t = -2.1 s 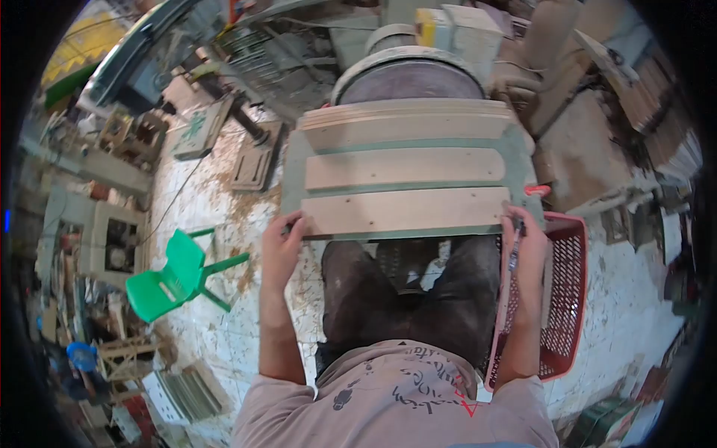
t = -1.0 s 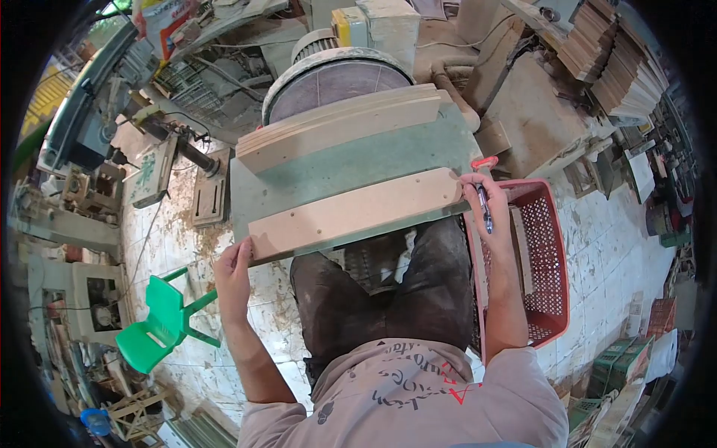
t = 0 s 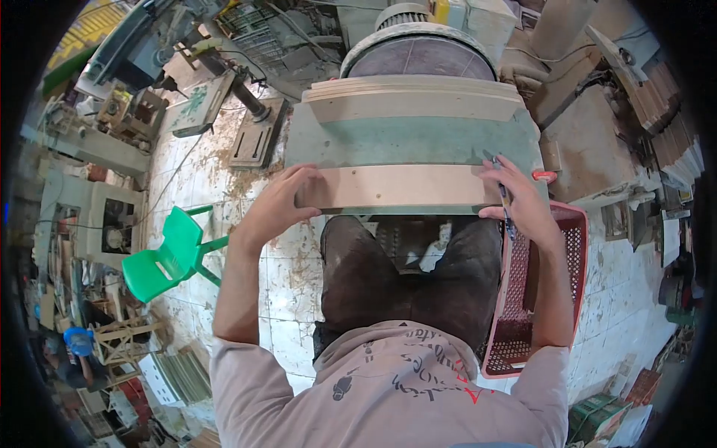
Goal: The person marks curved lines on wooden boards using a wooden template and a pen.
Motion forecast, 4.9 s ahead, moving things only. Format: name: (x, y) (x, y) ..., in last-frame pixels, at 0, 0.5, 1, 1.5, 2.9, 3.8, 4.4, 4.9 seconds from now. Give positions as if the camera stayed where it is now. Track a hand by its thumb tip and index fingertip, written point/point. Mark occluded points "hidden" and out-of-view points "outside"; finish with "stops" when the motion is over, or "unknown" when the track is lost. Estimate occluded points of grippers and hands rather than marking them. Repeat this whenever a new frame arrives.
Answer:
wooden template with rounded end: (401, 185) (399, 185) (407, 186) (409, 184) (413, 186) stops
ballpoint pen: (504, 198) (499, 192) (536, 203) (539, 212) (533, 215) (568, 255) hidden hidden
left hand: (315, 215)/(318, 176) (312, 213)/(316, 180) (291, 182)/(297, 178) (300, 189)/(306, 184) (274, 133)/(267, 115) outside outside outside
right hand: (484, 215)/(486, 172) (486, 212)/(484, 175) (517, 185)/(522, 175) (520, 188)/(522, 186) (517, 190)/(523, 186) (566, 204)/(551, 197) (624, 435)/outside (610, 433)/outside

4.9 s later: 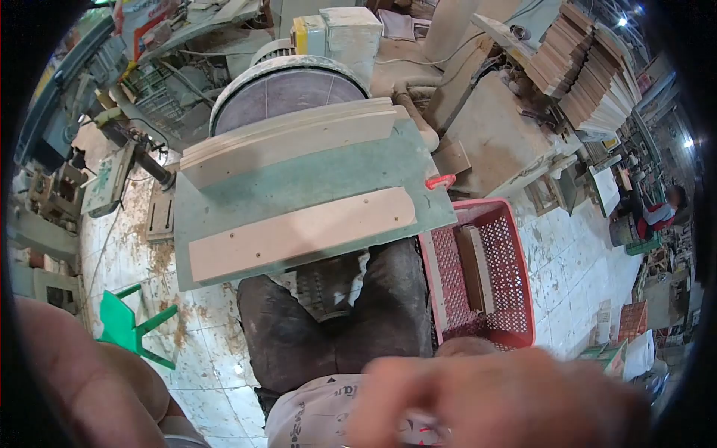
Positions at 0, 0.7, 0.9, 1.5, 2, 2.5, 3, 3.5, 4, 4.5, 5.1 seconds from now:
wooden template with rounded end: (304, 230) (304, 230) (304, 230) (304, 230) (304, 230) (304, 230) (299, 236) (299, 233) (286, 236) (292, 235) (292, 235)
rectangular wooden board with holes: hidden hidden hidden hidden hidden hidden (295, 241) (289, 243) (276, 245) (286, 241) (286, 242)
ballpoint pen: hidden hidden hidden hidden (582, 407) (463, 219) (439, 201) (442, 197) (388, 213) (373, 210) (371, 207)

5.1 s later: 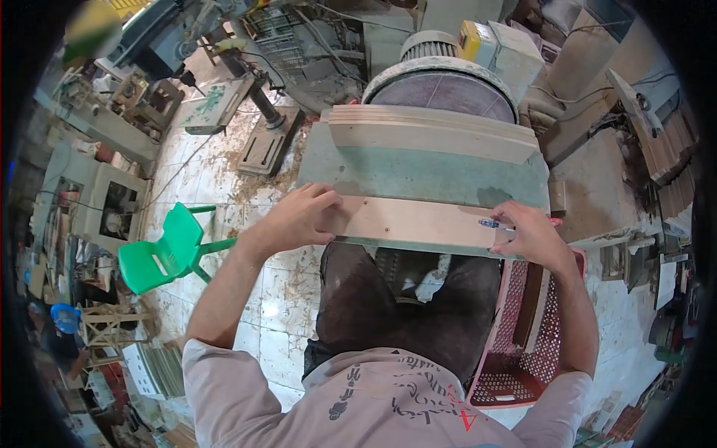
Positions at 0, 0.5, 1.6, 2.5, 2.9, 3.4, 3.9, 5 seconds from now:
wooden template with rounded end: (417, 221) (411, 222) (418, 220) (432, 223) (437, 224) (435, 222) (425, 221) (431, 223)
ballpoint pen: (495, 224) (495, 226) (546, 225) (543, 226) (543, 227) stops
left hand: (327, 237)/(335, 206) (328, 237)/(333, 204) (314, 213)/(318, 205) (310, 210)/(313, 205) (310, 209)/(314, 204) (310, 224)/(312, 208) (308, 234)/(312, 216) (323, 241)/(319, 216)
right hand: (498, 251)/(499, 217) (497, 252)/(496, 220) (527, 228)/(525, 228) stops

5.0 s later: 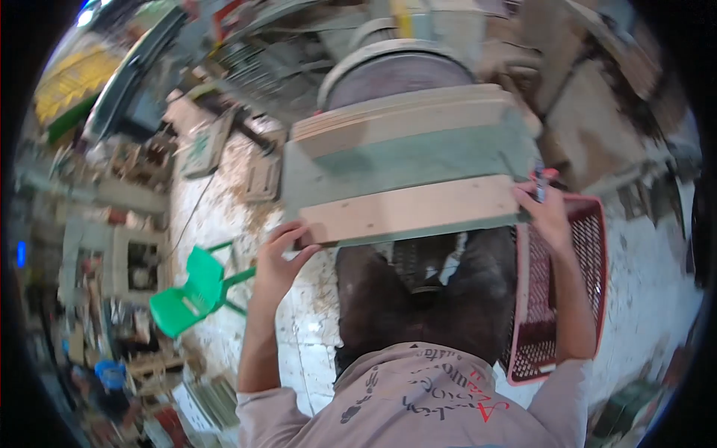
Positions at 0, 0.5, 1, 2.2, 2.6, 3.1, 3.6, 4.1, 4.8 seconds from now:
wooden template with rounded end: (411, 208) (429, 206) (443, 202) (449, 200) (449, 199) (451, 198) (455, 197) (459, 196) (462, 196)
ballpoint pen: (540, 185) (547, 183) (564, 191) (549, 168) (546, 167) (548, 172) (556, 185) (556, 189) (558, 219)
left hand: (315, 250)/(305, 228) (493, 217)/(495, 191) (494, 219)/(499, 186) (489, 230)/(501, 194) (487, 231)/(501, 193) (490, 229)/(501, 194) (487, 230)/(501, 194) (484, 230)/(498, 195) (481, 229)/(497, 193)
right hand: (517, 190)/(513, 192) (540, 178)/(525, 184) (555, 181)/(533, 184) (517, 161)/(523, 168) (513, 161)/(520, 168) (516, 163)/(522, 173) (526, 172)/(532, 183) (526, 170)/(532, 182) (534, 201)/(535, 201)

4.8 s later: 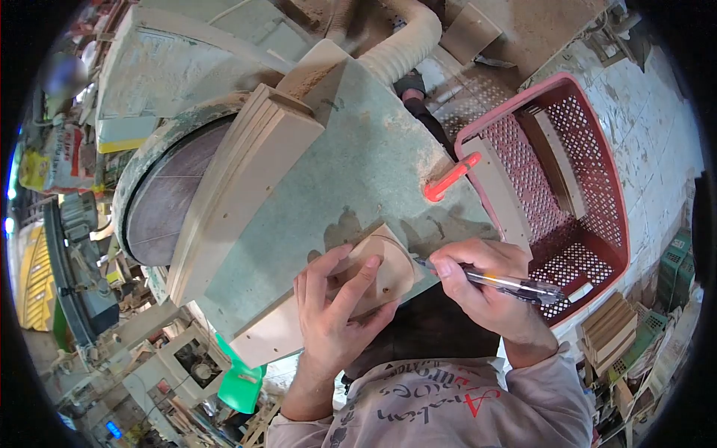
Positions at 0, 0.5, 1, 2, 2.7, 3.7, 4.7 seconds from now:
wooden template with rounded end: (325, 300) (325, 299) (324, 300) (325, 299) (323, 300) (299, 293) (255, 242)
rectangular wooden board with holes: (322, 295) (322, 295) (322, 295) (322, 295) (322, 295) (307, 301) (321, 303)
ballpoint pen: (493, 281) (491, 281) (486, 323) (493, 299) (496, 275) (478, 286) (496, 322)
left hand: (384, 302)/(374, 262) (382, 302)/(373, 263) (384, 304)/(375, 262) (385, 302)/(375, 262) (387, 299)/(376, 261) (310, 343)/(287, 321) (329, 365)/(280, 339)
right hand: (434, 268)/(440, 259) (432, 269)/(437, 259) (427, 303)/(440, 296) (429, 288)/(443, 278) (437, 263)/(444, 260) (454, 260)/(446, 224) (486, 301)/(479, 261)

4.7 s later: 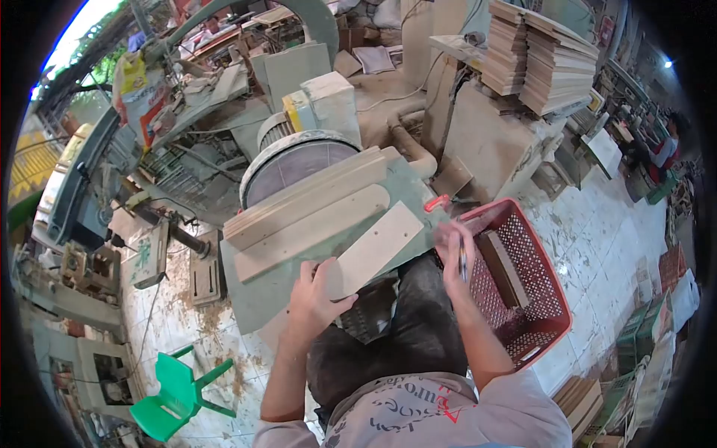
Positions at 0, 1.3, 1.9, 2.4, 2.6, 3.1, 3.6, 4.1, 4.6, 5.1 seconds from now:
rectangular wooden board with holes: (352, 269) (508, 218) (519, 270) (515, 264) (507, 265) stops
rectangular wooden board with holes: (308, 206) (308, 206) (308, 206) (308, 206) (308, 206) (308, 206) (306, 204) (305, 172) (269, 244) (325, 281)
ballpoint pen: (463, 261) (558, 308) (541, 311) (523, 311) (516, 311) (498, 311) (491, 308) (493, 303) (478, 272) (434, 267)
left hand: (353, 299)/(332, 261) (385, 251)/(387, 240) (376, 251)/(378, 245) (379, 249)/(378, 246) (378, 251)/(377, 249) (367, 248)/(368, 244) (305, 228)/(293, 201) (270, 211)/(266, 204) (259, 258)/(252, 249) (323, 295)/(331, 289)
right hand: (455, 234)/(449, 224) (551, 288)/(553, 282) (538, 300)/(540, 300) (534, 289)/(536, 289) (539, 297)/(539, 298) (498, 303)/(500, 302) (488, 299)/(489, 299) (492, 293)/(492, 293) (463, 250)/(460, 239) (410, 249)/(413, 236)

